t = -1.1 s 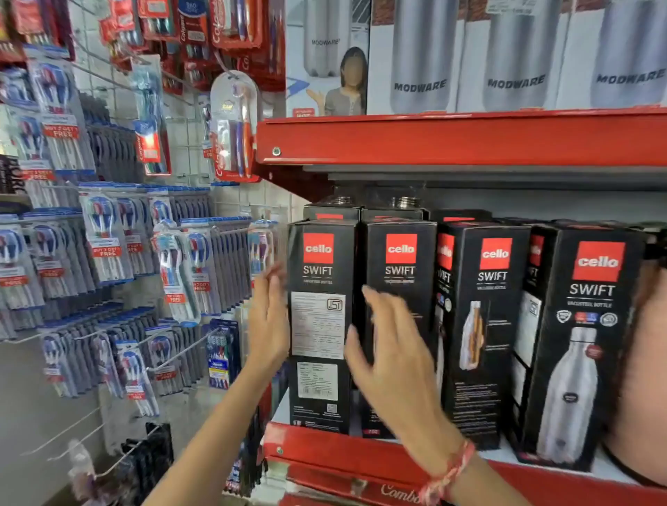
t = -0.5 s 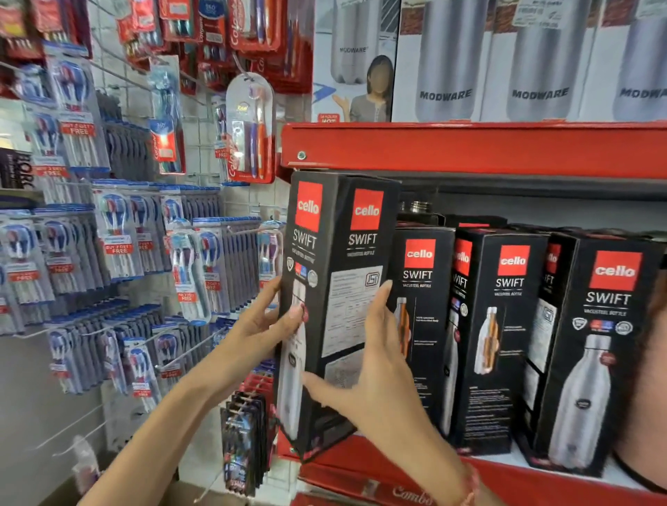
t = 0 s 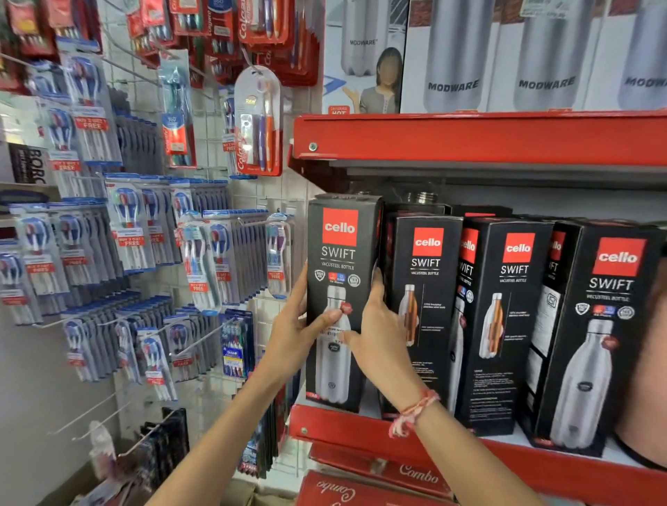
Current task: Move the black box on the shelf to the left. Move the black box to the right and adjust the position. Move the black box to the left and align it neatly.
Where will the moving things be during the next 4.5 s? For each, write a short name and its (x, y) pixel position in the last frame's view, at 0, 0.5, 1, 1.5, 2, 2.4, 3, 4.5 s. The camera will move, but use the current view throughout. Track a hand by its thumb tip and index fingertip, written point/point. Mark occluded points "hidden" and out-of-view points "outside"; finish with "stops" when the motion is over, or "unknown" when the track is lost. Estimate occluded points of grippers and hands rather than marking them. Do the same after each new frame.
black Cello Swift bottle box: (422, 313) (422, 316) (442, 304) (417, 306) (411, 318) stops
black Cello Swift bottle box: (500, 326) (500, 326) (500, 326) (500, 326) (500, 326) (499, 326) (536, 308) (489, 322)
left hand: (336, 313)/(315, 263) (346, 323)/(314, 281) (385, 318)/(365, 285) (412, 349)/(385, 287) (400, 346)/(376, 311) (417, 318)/(400, 307) (509, 358)/(460, 306) (312, 332)/(306, 322)
right hand: (348, 329)/(378, 259) (386, 325)/(446, 283) (406, 329)/(483, 258) (426, 333)/(458, 260) (428, 333)/(454, 265) (470, 346)/(527, 290) (522, 371)/(606, 272) (356, 390)/(368, 338)

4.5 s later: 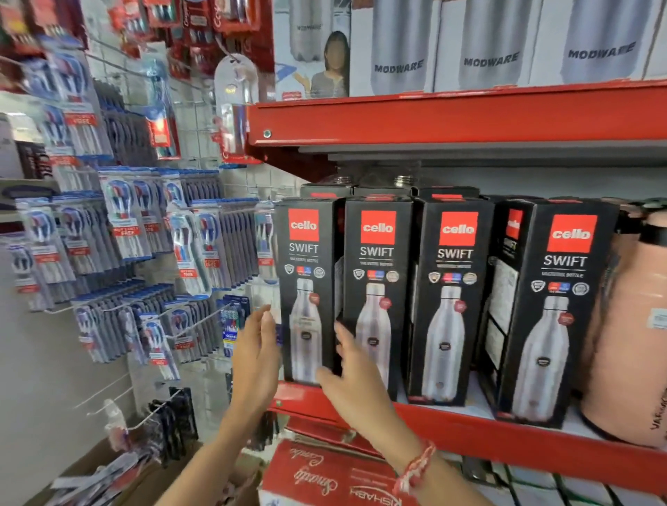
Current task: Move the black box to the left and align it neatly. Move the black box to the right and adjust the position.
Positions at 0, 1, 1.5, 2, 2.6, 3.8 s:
left hand: (274, 311)/(275, 303) (318, 339)/(333, 339) (340, 356)/(361, 357) (347, 343)/(365, 378) (421, 352)/(447, 374) (532, 381)/(541, 420)
right hand: (315, 364)/(332, 317) (379, 375)/(400, 343) (370, 391)/(399, 356) (403, 390)/(415, 350) (450, 388)/(470, 361) (528, 406)/(559, 373)

